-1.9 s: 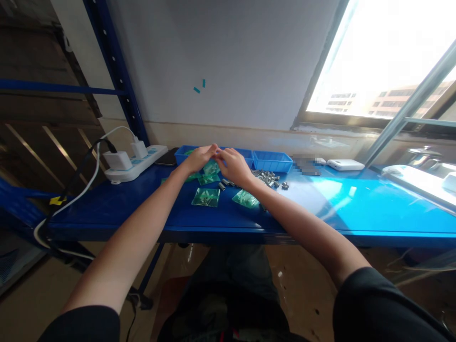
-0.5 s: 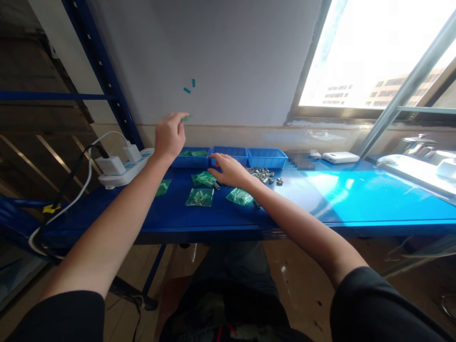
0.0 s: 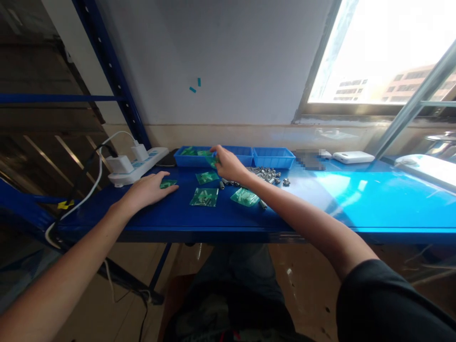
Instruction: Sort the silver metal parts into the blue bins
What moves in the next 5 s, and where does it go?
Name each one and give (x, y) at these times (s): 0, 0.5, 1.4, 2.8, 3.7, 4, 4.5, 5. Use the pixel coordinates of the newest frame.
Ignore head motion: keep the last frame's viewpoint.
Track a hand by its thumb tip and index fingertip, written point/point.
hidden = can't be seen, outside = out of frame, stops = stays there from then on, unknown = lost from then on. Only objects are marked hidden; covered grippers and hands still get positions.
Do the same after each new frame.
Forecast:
green plastic bag of parts: (168, 183) (174, 131) hidden hidden hidden hidden hidden hidden
green plastic bag of parts: (207, 177) (207, 177) (199, 172) hidden hidden hidden hidden hidden
green plastic bag of parts: (245, 198) (245, 198) (240, 197) (225, 167) hidden hidden hidden hidden
green plastic bag of parts: (204, 197) (204, 197) (204, 197) (199, 198) (196, 149) stops
left hand: (176, 186)/(167, 173) (188, 136)/(183, 119) (201, 175)/(196, 163) (206, 206)/(207, 192) (193, 151)/(194, 152) (193, 154)/(194, 155) (192, 154)/(192, 148) (222, 189)/(223, 187)
right hand: (217, 164)/(209, 151) (210, 164)/(211, 156) (232, 206)/(232, 192) (230, 167)/(226, 167) (197, 165)/(198, 155) (200, 167)/(199, 155) (208, 160)/(205, 151) (232, 163)/(230, 164)

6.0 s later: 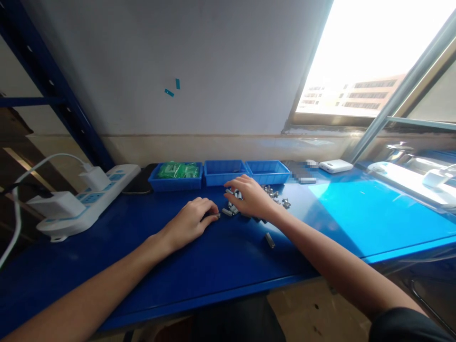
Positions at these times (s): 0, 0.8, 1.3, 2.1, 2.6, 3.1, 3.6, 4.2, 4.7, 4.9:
long silver coupling nut: (227, 212) (223, 216) (233, 162) hidden hidden hidden hidden hidden hidden hidden
long silver coupling nut: hidden hidden hidden hidden (220, 202) (232, 163) hidden hidden hidden hidden
left hand: (218, 216)/(216, 217) (219, 216)/(218, 216) (225, 209)/(231, 196) (222, 204)/(223, 198) (219, 204)/(214, 202) (233, 192)/(231, 183) (252, 201)/(251, 190) (248, 230)/(243, 195) (231, 225)/(230, 197) (225, 225)/(227, 195)
right hand: (225, 195)/(224, 188) (225, 197)/(225, 193) (233, 169)/(235, 167) (229, 174)/(231, 173) (227, 200)/(223, 193) (239, 162)/(241, 157) (266, 188)/(262, 188) (244, 196)/(244, 187) (233, 201)/(235, 188) (226, 204)/(226, 190)

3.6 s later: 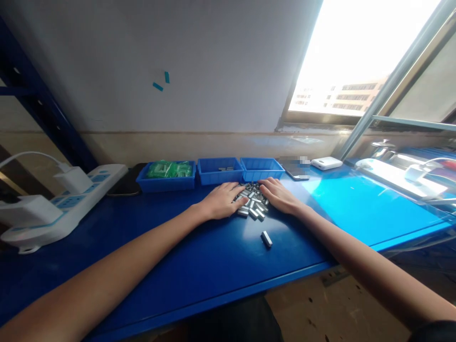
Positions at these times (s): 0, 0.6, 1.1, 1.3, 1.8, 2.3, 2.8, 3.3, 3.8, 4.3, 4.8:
long silver coupling nut: hidden hidden hidden hidden hidden hidden hidden (201, 204) (203, 204) (225, 160) hidden
left hand: (248, 198)/(246, 187) (244, 228)/(238, 192) (226, 224)/(225, 195) (220, 224)/(222, 193) (221, 227)/(223, 191) (208, 195)/(207, 182) (203, 187)/(201, 171) (196, 184)/(201, 173) (205, 205)/(200, 205) (210, 192)/(208, 189) (213, 205)/(214, 203)
right hand: (261, 185)/(257, 186) (239, 194)/(239, 184) (229, 199)/(229, 186) (221, 202)/(220, 188) (226, 203)/(222, 187) (224, 173)/(229, 166) (232, 179)/(232, 176) (237, 172)/(236, 164) (230, 180)/(226, 172) (227, 168)/(223, 161) (223, 189)/(222, 192)

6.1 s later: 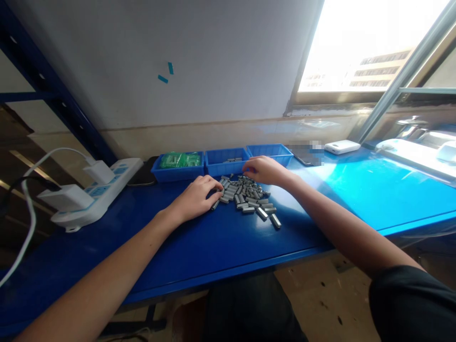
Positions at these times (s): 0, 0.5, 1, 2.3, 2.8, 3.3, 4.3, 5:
right hand: (246, 175)/(244, 174) (244, 176)/(244, 176) (258, 140)/(250, 142) (259, 157)/(256, 157) (249, 167)/(243, 171) (253, 165)/(245, 165) (260, 150)/(256, 146) (245, 159)/(244, 157)

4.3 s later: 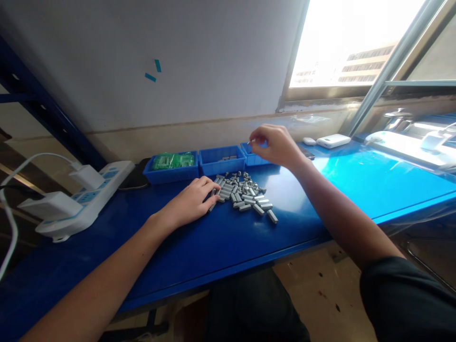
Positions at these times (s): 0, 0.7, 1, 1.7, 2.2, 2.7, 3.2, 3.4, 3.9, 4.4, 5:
right hand: (253, 146)/(249, 143) (239, 156)/(238, 155) (252, 159)/(257, 159) (249, 163)/(253, 160) (253, 140)/(251, 135) (243, 185)/(239, 187) (244, 186)/(241, 189) (244, 174)/(242, 176) (239, 186)/(240, 186) (241, 187)/(241, 191) (253, 177)/(250, 181)

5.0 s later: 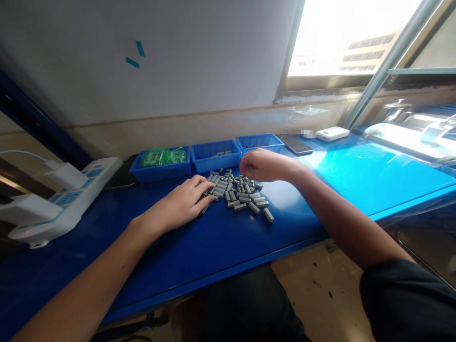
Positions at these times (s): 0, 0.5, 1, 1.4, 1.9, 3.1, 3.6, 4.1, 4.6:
long silver coupling nut: hidden hidden hidden hidden hidden (196, 188) (208, 179) (221, 153) hidden
long silver coupling nut: hidden hidden hidden hidden hidden hidden hidden (204, 195) (203, 177)
left hand: (214, 199)/(217, 188) (214, 198)/(216, 188) (214, 198)/(217, 188) (214, 199)/(216, 187) (214, 198)/(216, 187) (197, 192)/(200, 186) (207, 179)/(203, 168) (203, 187)/(201, 189) (204, 176)/(204, 171)
right hand: (249, 174)/(246, 178) (246, 176)/(242, 180) (250, 168)/(250, 169) (249, 175)/(249, 176) (257, 161)/(257, 162) (218, 189)/(216, 192) (210, 186)/(211, 181) (225, 153)/(227, 150) (203, 182)/(202, 178)

